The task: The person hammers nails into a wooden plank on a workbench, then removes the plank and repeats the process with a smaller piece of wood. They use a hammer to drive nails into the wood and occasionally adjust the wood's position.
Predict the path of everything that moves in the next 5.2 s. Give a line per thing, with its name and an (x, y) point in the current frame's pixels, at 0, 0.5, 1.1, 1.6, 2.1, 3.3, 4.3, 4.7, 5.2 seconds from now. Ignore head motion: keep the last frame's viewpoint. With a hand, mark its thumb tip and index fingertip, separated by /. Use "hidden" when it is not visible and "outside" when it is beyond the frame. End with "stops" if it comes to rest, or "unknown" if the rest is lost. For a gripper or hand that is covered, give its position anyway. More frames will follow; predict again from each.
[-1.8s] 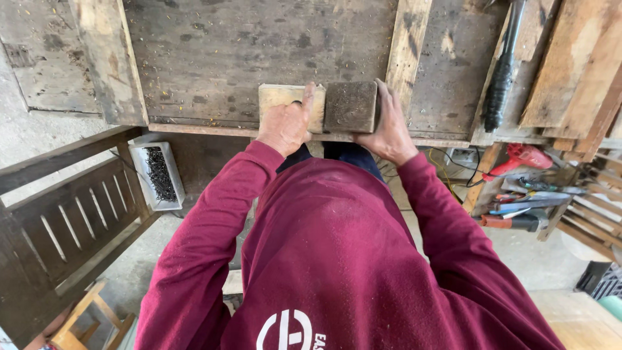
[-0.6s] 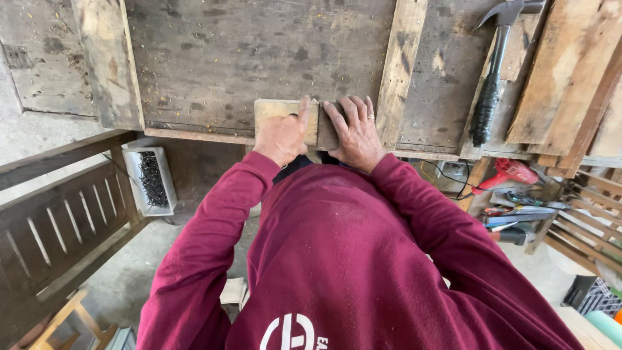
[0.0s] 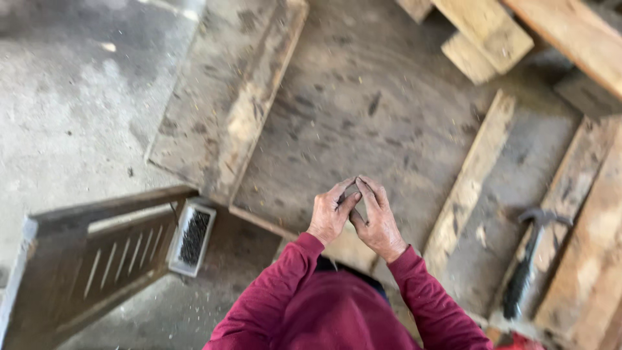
pale wooden block: (350, 253) (350, 253) (350, 253) (350, 253) (350, 253) (304, 243) (307, 247) stops
dark gray-brown wooden block: (385, 274) (385, 274) (385, 274) (385, 274) (385, 274) (385, 274) (414, 260) outside outside
weathered tan wooden block: hidden outside outside (376, 134) (464, 291) (409, 298) (406, 302) (414, 304) (414, 304)
left hand: (355, 193)/(353, 177) (260, 31)/(259, 29) (266, 40)/(265, 39) (288, 97)/(280, 108) (361, 319)/(374, 260) (338, 293)/(354, 246) (401, 293)/(399, 224) outside/(516, 321) outside/(521, 329)
right hand: (352, 208)/(358, 178) outside outside (397, 144)/(410, 124) (434, 301)/(481, 285) (400, 319)/(423, 279) (403, 321)/(427, 293) outside/(408, 341) outside

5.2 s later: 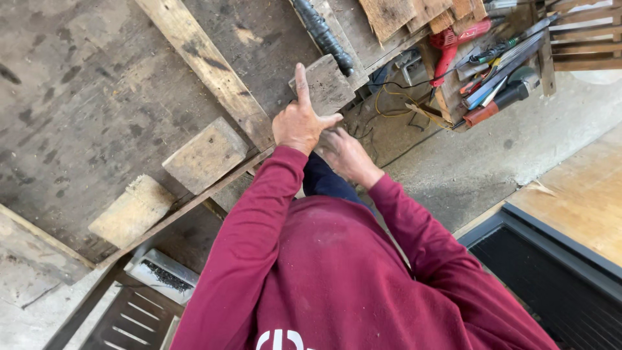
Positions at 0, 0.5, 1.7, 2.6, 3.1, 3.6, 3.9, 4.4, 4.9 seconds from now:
dark gray-brown wooden block: (326, 86) (338, 75) stops
long light wooden plank: (387, 15) (387, 15) (387, 15) outside outside (175, 127) (223, 153) (250, 147) (270, 146)
left hand: (341, 122)/(294, 64) (211, 195)/(174, 186) (213, 183)/(223, 188) (398, 7)/(393, 26) (383, 0)/(384, 10) (227, 125)/(235, 132) (250, 159)/(259, 166) (269, 154)/(276, 163) (364, 131)/(328, 99)
right hand: (321, 154)/(321, 139) (249, 195)/(229, 167) (240, 206)/(215, 175) outside outside (314, 138)/(314, 92) (354, 133)/(385, 99) (381, 83)/(380, 68) (376, 115)/(382, 63)

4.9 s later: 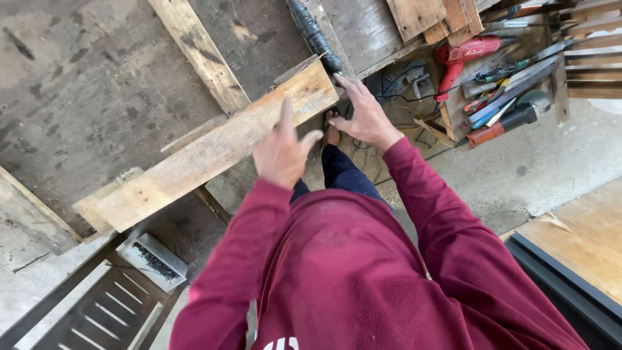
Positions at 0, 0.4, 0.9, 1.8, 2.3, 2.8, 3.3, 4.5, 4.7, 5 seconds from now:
dark gray-brown wooden block: (295, 70) (294, 73) (297, 73) (277, 62) stops
long light wooden plank: (219, 148) (228, 142) (229, 142) (172, 138) stops
claw hammer with black grip: (309, 27) (309, 27) (309, 27) (309, 27) (338, 69) (374, 120) (325, 177) (328, 175) (317, 167) (307, 161)
bunch of dark nails: hidden hidden hidden hidden (281, 129) (290, 131) (273, 86) (273, 84) (266, 86) hidden
left hand: (317, 138)/(281, 104) (328, 118)/(299, 60) (332, 116)/(301, 61) (268, 80)/(272, 83) (265, 118)/(268, 107) (277, 114)/(287, 117) (292, 87)/(295, 81) (288, 83)/(290, 75) (280, 85)/(281, 75) (279, 93)/(282, 84)
right hand: (333, 122)/(338, 71) (333, 115)/(327, 51) (332, 109)/(323, 48) (340, 55)/(330, 16) (311, 17)/(321, 22) (359, 156)/(365, 149) (302, 201)/(305, 197) (304, 199)/(312, 201) (299, 194)/(305, 196) (295, 188)/(297, 184)

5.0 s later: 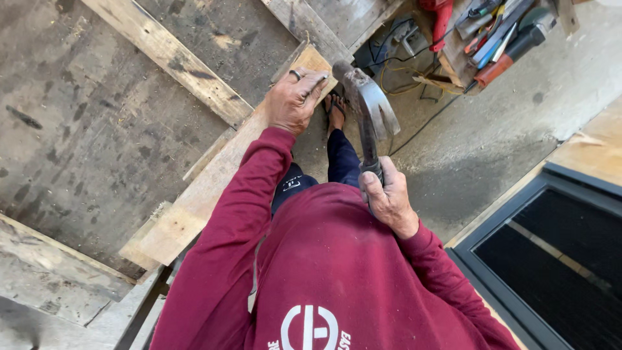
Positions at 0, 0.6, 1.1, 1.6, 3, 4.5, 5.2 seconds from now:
claw hammer with black grip: (369, 144) (373, 143) (375, 147) (364, 136) (368, 132) (408, 58) (383, 35)
bunch of dark nails: hidden hidden hidden (280, 84) (269, 70) (300, 80) (303, 83)
left hand: (324, 85)/(325, 75) (326, 86)/(330, 76) (325, 88)/(332, 76) (291, 67)/(291, 74) (282, 56)/(276, 48) (306, 65)/(300, 63) (308, 67)/(307, 66)
right hand: (365, 173)/(365, 170) (373, 169)/(372, 175) (367, 170)/(368, 174) (366, 163)/(367, 166) (366, 149)/(368, 155) (413, 82)/(416, 84) (386, 47)/(389, 60)

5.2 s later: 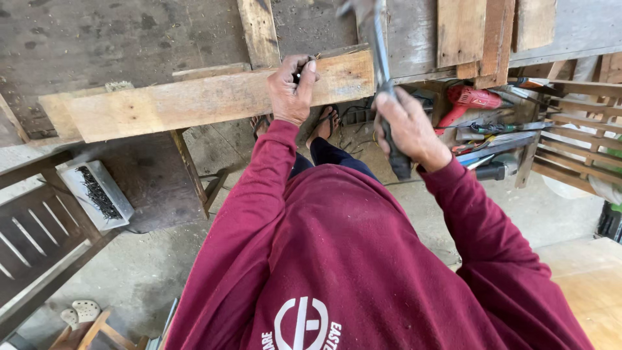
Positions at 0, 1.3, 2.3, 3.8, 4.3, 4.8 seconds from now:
pale wooden block: (62, 113) (62, 113) (62, 113) (62, 113) (85, 130) (72, 104)
dark gray-brown wooden block: (342, 51) (342, 51) (342, 51) (342, 51) (312, 78) (335, 44)
long light wooden plank: (224, 98) (224, 98) (224, 98) (224, 98) (223, 114) (220, 95)
claw hammer with black grip: (385, 83) (368, 129) (365, 123) (261, 23) stops
bunch of dark nails: (298, 74) (282, 56) (286, 59) hidden hidden hidden
left hand: (311, 63)/(311, 62) (291, 45)/(301, 47) (293, 44)/(299, 48) (58, 175)/(52, 173) (56, 147)/(72, 134) (98, 156)/(51, 134)
right hand: (382, 95)/(378, 107) (365, 155)/(370, 162) (370, 139)/(370, 150) (230, 138)/(234, 136) (140, 155)/(146, 150) (227, 139)/(237, 123)

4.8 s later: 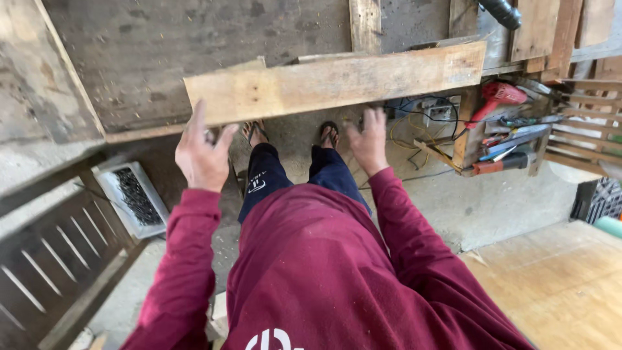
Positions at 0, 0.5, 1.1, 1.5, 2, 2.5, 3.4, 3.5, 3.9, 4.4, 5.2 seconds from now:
weathered tan wooden block: (328, 56) (328, 56) (328, 56) (328, 56) (328, 56) (328, 56) (328, 56) (328, 56) (341, 52) (330, 52) (342, 57)
long light wooden plank: (340, 83) (340, 83) (344, 80) (346, 93) (345, 98) (355, 91) (350, 96) (351, 96) (352, 94) (353, 87) (358, 89)
left hand: (240, 131)/(198, 103) (222, 131)/(158, 92) (213, 138)/(194, 83) (212, 149)/(184, 103) (193, 135)/(181, 117) (217, 129)/(188, 108) (200, 126)/(192, 110) (198, 127)/(192, 113) (338, 134)/(322, 92) (360, 117)/(358, 51) (360, 118)/(351, 57)
right hand: (346, 125)/(358, 109) (353, 109)/(339, 102) (255, 135)/(274, 107) (261, 127)/(269, 108) (256, 138)/(267, 114) (364, 134)/(363, 129) (415, 102)/(401, 96) (413, 102)/(401, 95) (368, 115)/(384, 97) (358, 114)/(371, 74) (362, 110)/(384, 56)

